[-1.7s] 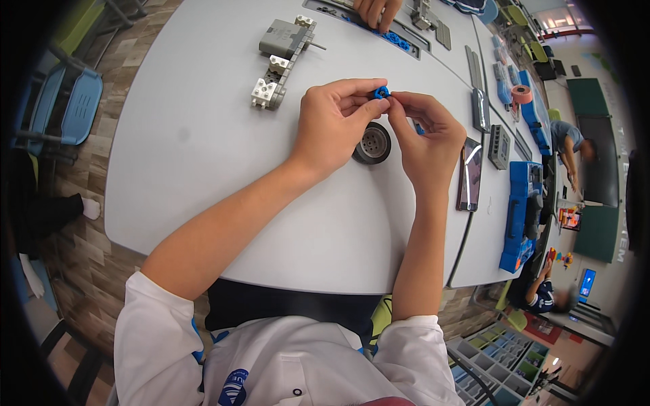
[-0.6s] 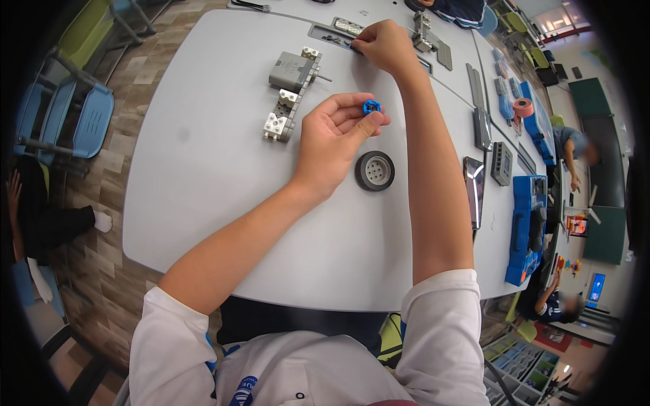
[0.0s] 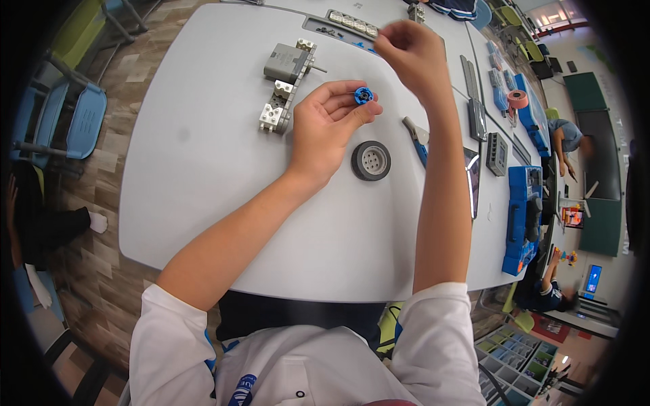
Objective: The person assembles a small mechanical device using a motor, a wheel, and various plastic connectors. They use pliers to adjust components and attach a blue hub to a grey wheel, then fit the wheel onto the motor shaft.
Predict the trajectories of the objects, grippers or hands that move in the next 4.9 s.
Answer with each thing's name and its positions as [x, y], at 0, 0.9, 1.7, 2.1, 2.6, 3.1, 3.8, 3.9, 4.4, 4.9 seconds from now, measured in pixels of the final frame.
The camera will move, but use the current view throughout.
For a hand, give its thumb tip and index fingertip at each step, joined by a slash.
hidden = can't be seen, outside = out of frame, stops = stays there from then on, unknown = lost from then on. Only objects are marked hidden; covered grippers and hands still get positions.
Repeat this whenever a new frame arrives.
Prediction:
blue round plastic hub: [364, 96] [386, 122] [393, 124] [390, 123] [439, 123] [432, 123] [403, 119] [408, 119] [433, 126] [432, 132]
grey wheel with black tire: [371, 160] [371, 160] [371, 160] [371, 160] [374, 160] [379, 130] [374, 95] [380, 97] [380, 89] [375, 86]
small connector pin: [379, 30] [395, 121] hidden hidden hidden hidden hidden hidden hidden hidden
left hand: [376, 105]/[366, 88] [391, 137]/[386, 117] [394, 128]/[395, 124] [382, 120]/[384, 131] [384, 164]/[376, 132] [385, 126]/[374, 105] [349, 82]/[380, 77] [351, 81]/[385, 78] [354, 83]/[378, 70] [347, 82]/[373, 63]
right hand: [377, 43]/[381, 40] [400, 128]/[400, 119] [402, 143]/[408, 132] [387, 142]/[400, 136] [433, 134]/[448, 126] [430, 137]/[441, 120] [394, 132]/[411, 110] [398, 132]/[417, 110] [434, 148]/[441, 105] [433, 152]/[437, 107]

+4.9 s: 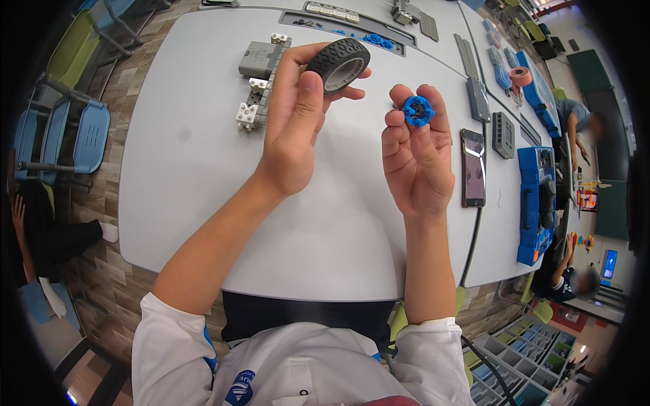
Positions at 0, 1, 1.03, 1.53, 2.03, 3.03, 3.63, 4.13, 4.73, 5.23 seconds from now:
blue round plastic hub: [417, 111] [396, 114] [395, 112] [384, 103] hidden hidden hidden hidden hidden hidden
grey wheel with black tire: [338, 66] [338, 74] [338, 73] [372, 88] [390, 114] [407, 143] stops
left hand: [308, 67]/[341, 44] [313, 69]/[340, 54] [313, 70]/[340, 55] [365, 113]/[355, 70] [393, 162]/[378, 76] [398, 181]/[404, 115] [398, 184]/[399, 108] [398, 178]/[398, 106] [397, 181]/[400, 104] [397, 184]/[404, 118]
right hand: [420, 132]/[420, 82] [409, 131]/[393, 89] [408, 127]/[393, 88] [383, 113]/[388, 88] [394, 134]/[397, 106] [413, 154]/[388, 121] [409, 159]/[385, 112] [402, 161]/[384, 109] [412, 179]/[385, 115] [397, 158]/[391, 113]

